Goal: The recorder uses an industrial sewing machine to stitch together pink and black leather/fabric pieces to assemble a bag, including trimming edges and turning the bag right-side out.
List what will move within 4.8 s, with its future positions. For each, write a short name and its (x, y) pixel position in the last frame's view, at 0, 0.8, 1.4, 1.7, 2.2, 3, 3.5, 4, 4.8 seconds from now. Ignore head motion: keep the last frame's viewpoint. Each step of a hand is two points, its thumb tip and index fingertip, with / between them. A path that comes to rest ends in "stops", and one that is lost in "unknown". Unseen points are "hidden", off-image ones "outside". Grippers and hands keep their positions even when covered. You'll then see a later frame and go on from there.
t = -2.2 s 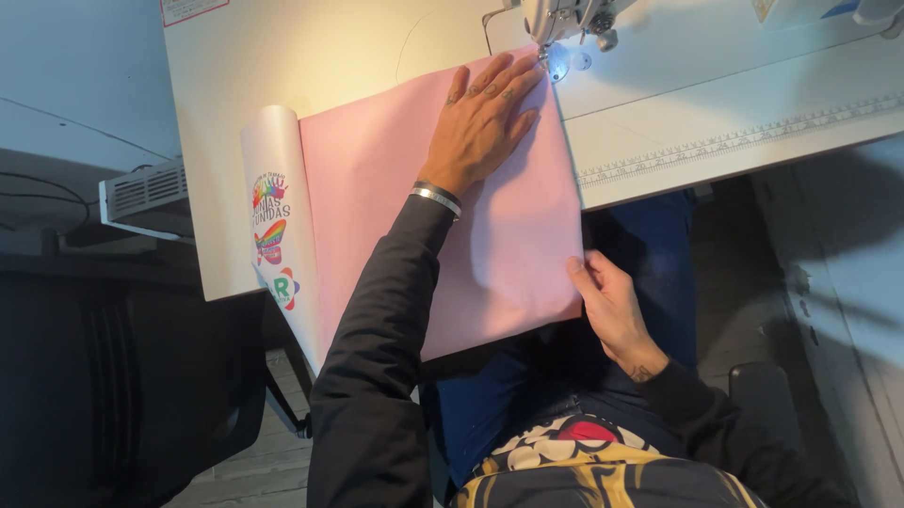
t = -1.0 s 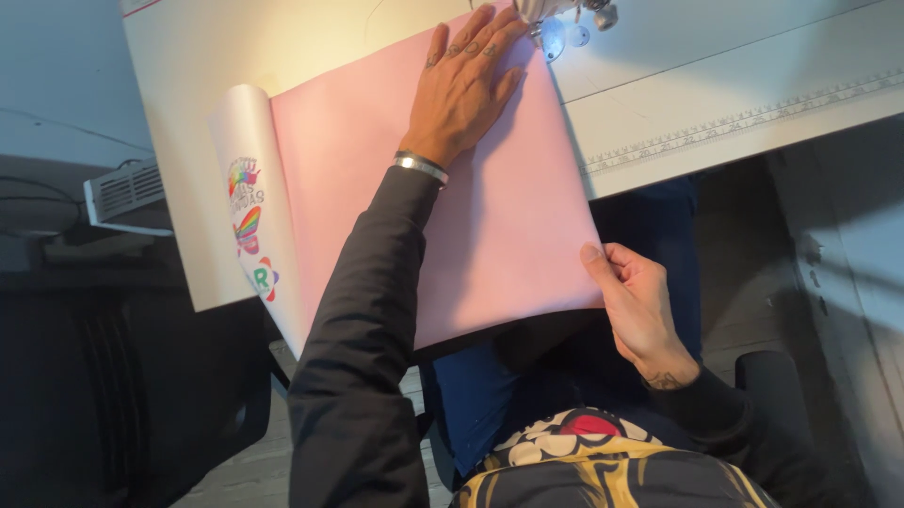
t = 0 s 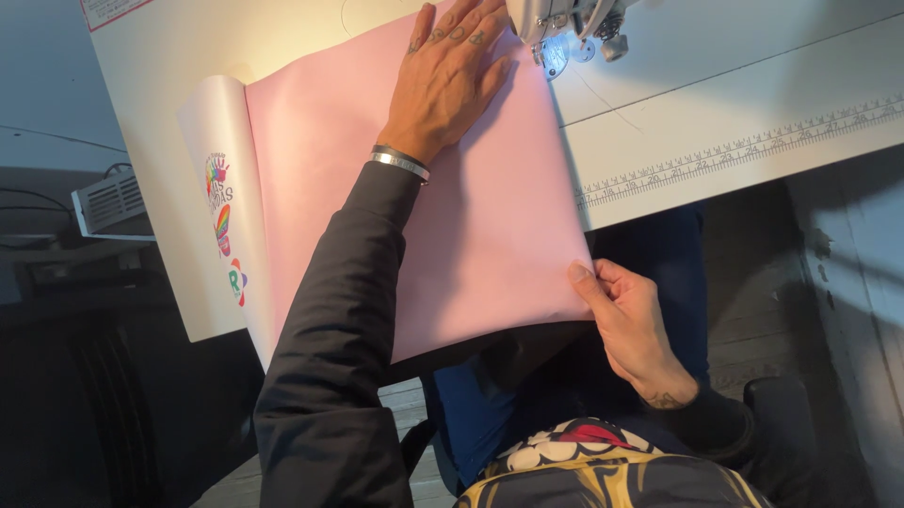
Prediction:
pink and black bag with printed white panel: (404, 195) (399, 186) (403, 170) (406, 160) (401, 148) (400, 136) (396, 129) (390, 135) (374, 131)
left hand: (501, 64)/(502, 10) (518, 171)/(522, 108) (513, 161)/(524, 97) (513, 149)/(526, 84) (512, 129)/(526, 64) (509, 125)/(522, 58) (528, 173)/(552, 122) (535, 221)/(542, 152) (466, 224)/(459, 218)
right hand: (576, 274)/(559, 276) (580, 275)/(544, 285) (584, 260)/(552, 266) (584, 250)/(551, 261) (587, 234)/(555, 245) (588, 227)/(560, 245) (548, 236)/(549, 262) (563, 235)/(561, 251) (556, 89)/(543, 104)

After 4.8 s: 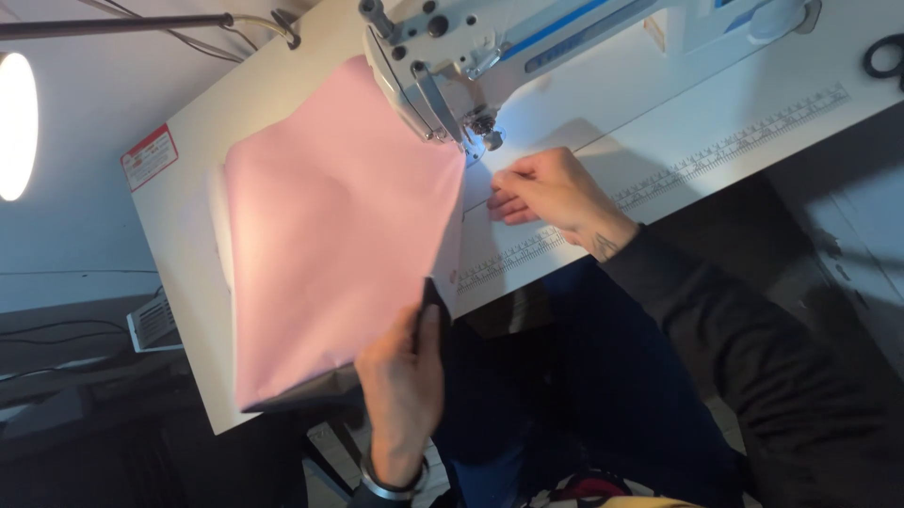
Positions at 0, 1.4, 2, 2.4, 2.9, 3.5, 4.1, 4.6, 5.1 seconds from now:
pink and black bag with printed white panel: (339, 243) (362, 225) (358, 243) (354, 248) (354, 244) (352, 225) (343, 222) (348, 215) (358, 211)
left hand: (432, 310)/(427, 304) (437, 203)/(455, 159) (448, 217)/(462, 178) (444, 217)/(458, 178) (439, 213)/(456, 171) (433, 192)/(455, 151) (491, 262)/(488, 210) (457, 260)/(457, 250) (479, 277)/(480, 259)
right hand: (499, 176)/(493, 188) (463, 187)/(491, 182) (478, 239)/(479, 205) (488, 253)/(486, 214) (490, 246)/(487, 209) (489, 226)/(483, 190) (519, 272)/(519, 249) (548, 231)/(544, 232) (491, 199)/(486, 215)

